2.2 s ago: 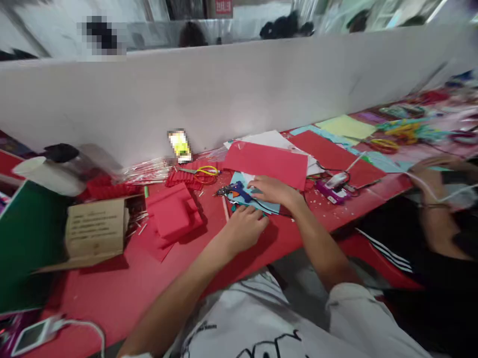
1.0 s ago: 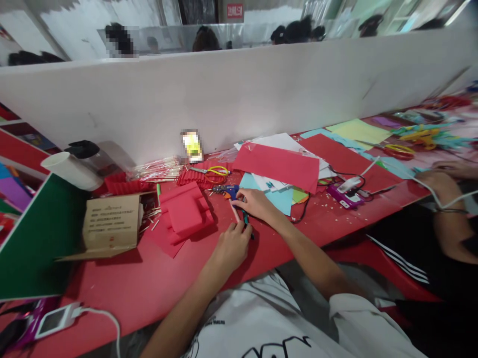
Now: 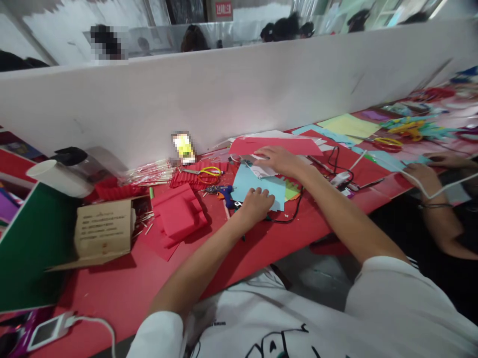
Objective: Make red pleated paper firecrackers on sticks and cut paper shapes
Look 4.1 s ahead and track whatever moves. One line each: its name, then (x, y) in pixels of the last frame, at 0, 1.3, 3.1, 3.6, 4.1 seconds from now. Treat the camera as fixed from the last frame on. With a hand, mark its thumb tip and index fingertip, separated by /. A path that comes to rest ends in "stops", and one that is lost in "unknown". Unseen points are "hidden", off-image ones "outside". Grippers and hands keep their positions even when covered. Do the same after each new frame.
light blue paper sheet: (258, 186) (268, 168) (264, 170) (255, 161) (254, 163)
left hand: (269, 206)/(269, 201) (259, 180)/(259, 182) (289, 188)/(291, 186) (278, 176)/(279, 178) (279, 177)/(267, 184)
right hand: (267, 165)/(254, 165) (265, 153)/(256, 156) (264, 160)/(253, 163) stops

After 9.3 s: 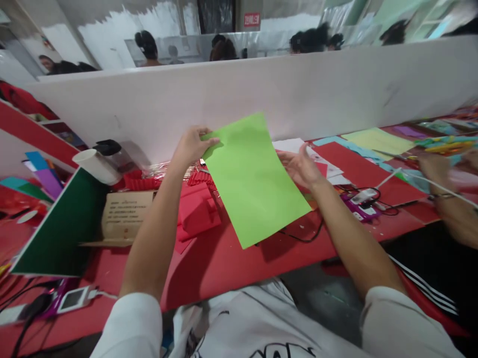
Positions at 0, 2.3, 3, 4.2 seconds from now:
lime green paper sheet: (254, 179) (239, 180) (244, 188) hidden
folded red paper box: (197, 211) (197, 211) (195, 210) (189, 202)
left hand: (219, 141)/(214, 139) (190, 231)/(189, 210) (188, 232)/(176, 209) (193, 235)/(183, 195)
right hand: (277, 158)/(266, 162) (253, 171)/(251, 168) (256, 176)/(255, 174) unknown

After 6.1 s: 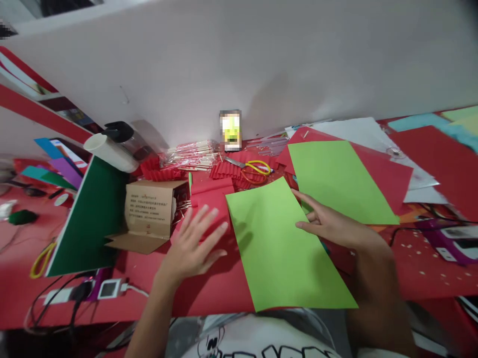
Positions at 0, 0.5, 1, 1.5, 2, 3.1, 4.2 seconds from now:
lime green paper sheet: (285, 249) (286, 251) (275, 250) (273, 251) (276, 251) (271, 251) (271, 251)
left hand: (222, 249)/(228, 225) (235, 246)/(248, 227) (238, 246)/(248, 224) (242, 253)/(249, 232) (242, 225)/(243, 205) (244, 230)/(246, 211) unknown
right hand: (293, 221)/(289, 191) (296, 221)/(290, 197) (275, 199)/(268, 186) (237, 193)/(239, 193) (239, 192)/(237, 193) (239, 191)/(237, 192) (242, 184)/(243, 186)

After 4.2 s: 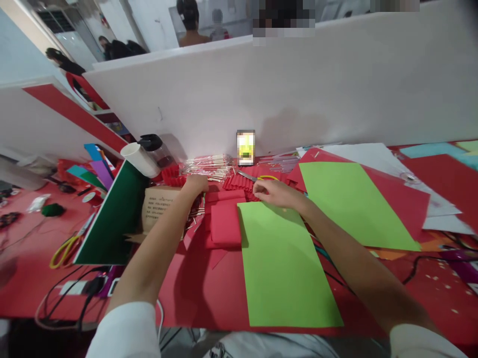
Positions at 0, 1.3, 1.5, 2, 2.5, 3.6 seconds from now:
green pen: hidden (273, 159) (291, 165) (261, 174) (252, 180) hidden
right hand: (256, 195)/(256, 197) (276, 154)/(275, 157) (296, 154)/(292, 166) (259, 172)/(258, 173) (249, 180)/(248, 180) (261, 209)/(262, 203)

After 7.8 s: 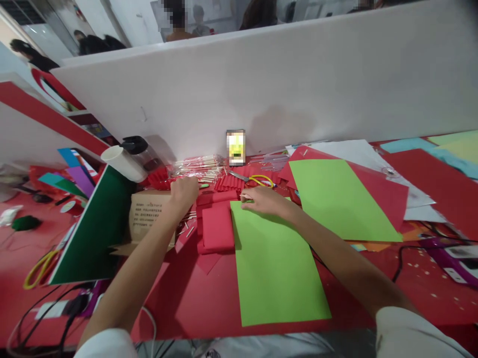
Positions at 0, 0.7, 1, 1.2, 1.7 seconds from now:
left hand: (198, 185)/(193, 186) (198, 191)/(196, 191) (209, 198)/(209, 199) (252, 272)/(258, 265) (275, 263)/(265, 230)

